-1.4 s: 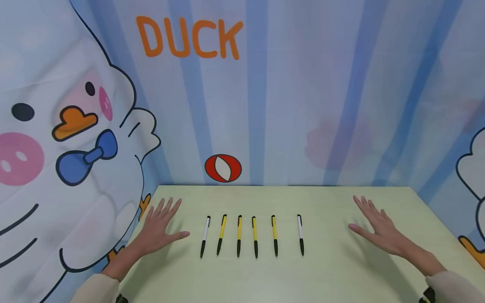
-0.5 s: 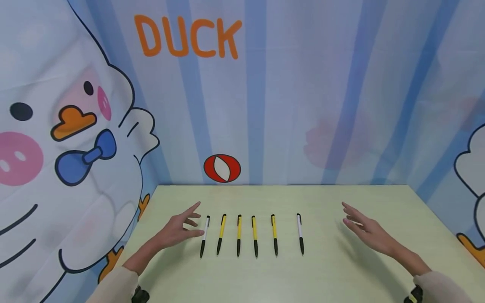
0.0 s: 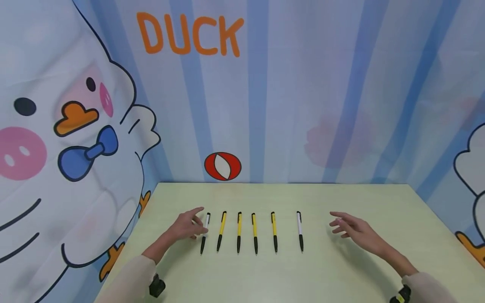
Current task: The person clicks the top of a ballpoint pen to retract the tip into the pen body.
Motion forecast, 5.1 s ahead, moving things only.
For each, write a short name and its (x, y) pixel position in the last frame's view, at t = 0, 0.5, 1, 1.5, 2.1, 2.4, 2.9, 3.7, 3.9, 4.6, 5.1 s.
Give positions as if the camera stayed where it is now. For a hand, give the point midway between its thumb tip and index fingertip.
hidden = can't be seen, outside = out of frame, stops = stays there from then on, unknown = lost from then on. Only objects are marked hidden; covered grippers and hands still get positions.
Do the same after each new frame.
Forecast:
white ballpoint pen: (205, 233) (205, 234) (204, 229) (208, 226) (216, 223) (222, 224) (232, 225) (253, 228) (259, 229) (271, 228) (274, 229)
left hand: (208, 215) (210, 219) (209, 215) (212, 211) (219, 208) (226, 208) (235, 210) (253, 210) (258, 212) (269, 210) (274, 209)
right hand: (327, 211) (326, 215) (330, 215) (329, 213) (326, 216) (323, 216) (311, 216) (300, 214) (296, 214) (280, 207) (275, 210)

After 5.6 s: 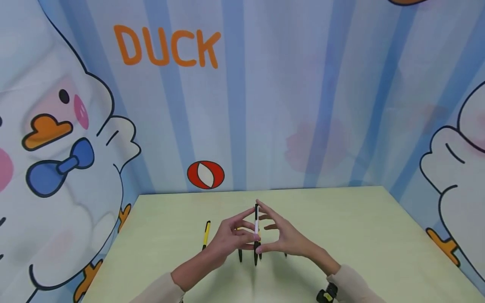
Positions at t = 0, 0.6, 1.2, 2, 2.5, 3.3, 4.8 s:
white ballpoint pen: (256, 235) (256, 232) (250, 230) (226, 231) (209, 233) (192, 231) (184, 240)
left hand: (256, 216) (255, 213) (249, 214) (227, 215) (211, 219) (196, 218) (208, 226)
right hand: (254, 217) (254, 215) (256, 214) (274, 213) (287, 215) (298, 219) (302, 222)

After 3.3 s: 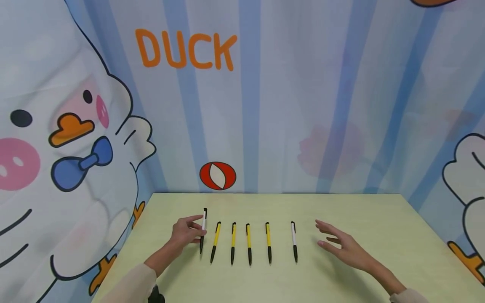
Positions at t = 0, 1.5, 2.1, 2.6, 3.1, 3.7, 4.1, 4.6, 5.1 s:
white ballpoint pen: (203, 231) (195, 239) stops
yellow ballpoint pen: (215, 242) (215, 242) (214, 241) (215, 238) (229, 240) (246, 239) (259, 239) (265, 237) (270, 243)
left hand: (206, 218) (218, 227) (218, 226) (219, 224) (232, 225) (249, 223) (258, 222) (264, 222) (267, 225)
right hand: (310, 224) (314, 228) (313, 227) (313, 226) (310, 225) (303, 224) (293, 221) (277, 225) unknown

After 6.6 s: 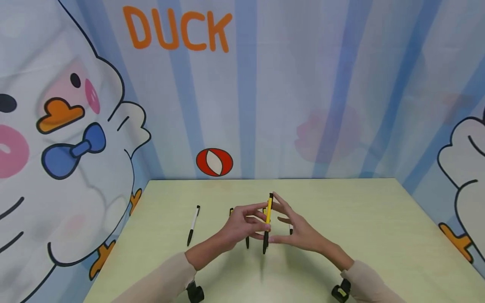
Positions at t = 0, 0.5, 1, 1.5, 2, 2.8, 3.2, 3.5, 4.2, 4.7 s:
yellow ballpoint pen: (268, 224) (251, 221) (227, 219) (212, 221) (211, 228) stops
left hand: (267, 209) (252, 206) (230, 205) (215, 208) (215, 215) (216, 214) (227, 214) (232, 214) stops
right hand: (269, 209) (273, 212) (284, 215) (290, 216) (293, 217) (298, 216) (293, 215) stops

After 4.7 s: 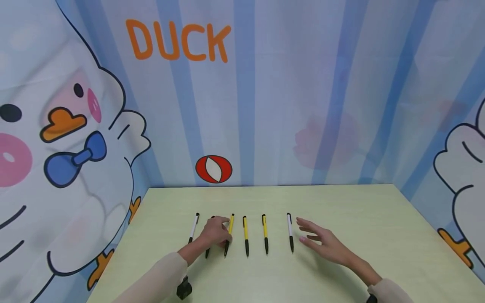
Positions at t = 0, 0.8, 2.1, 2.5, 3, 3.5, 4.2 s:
yellow ballpoint pen: (230, 235) (238, 232) (265, 237) (265, 236) (265, 233) (250, 230) (235, 235)
left hand: (231, 223) (240, 221) (265, 221) (264, 219) (264, 217) (251, 215) (237, 222)
right hand: (293, 222) (293, 220) (267, 218) (262, 219) (264, 216) (278, 210) (300, 215)

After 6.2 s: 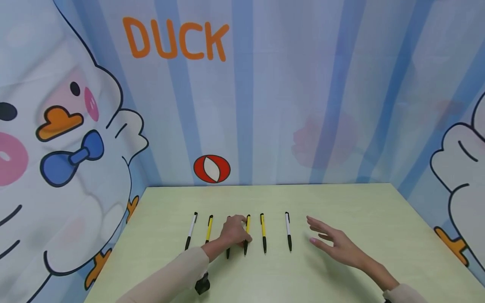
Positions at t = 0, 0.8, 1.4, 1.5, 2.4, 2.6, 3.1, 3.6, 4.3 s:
yellow ballpoint pen: (247, 235) (243, 228) (250, 228) (252, 230) (265, 236) (266, 234) (266, 232) (260, 231) (251, 230)
left hand: (248, 224) (244, 216) (250, 215) (252, 216) (265, 219) (265, 218) (266, 217) (259, 216) (251, 216)
right hand: (302, 221) (299, 220) (289, 219) (285, 219) (264, 220) (264, 219) (265, 218) (275, 214) (288, 220)

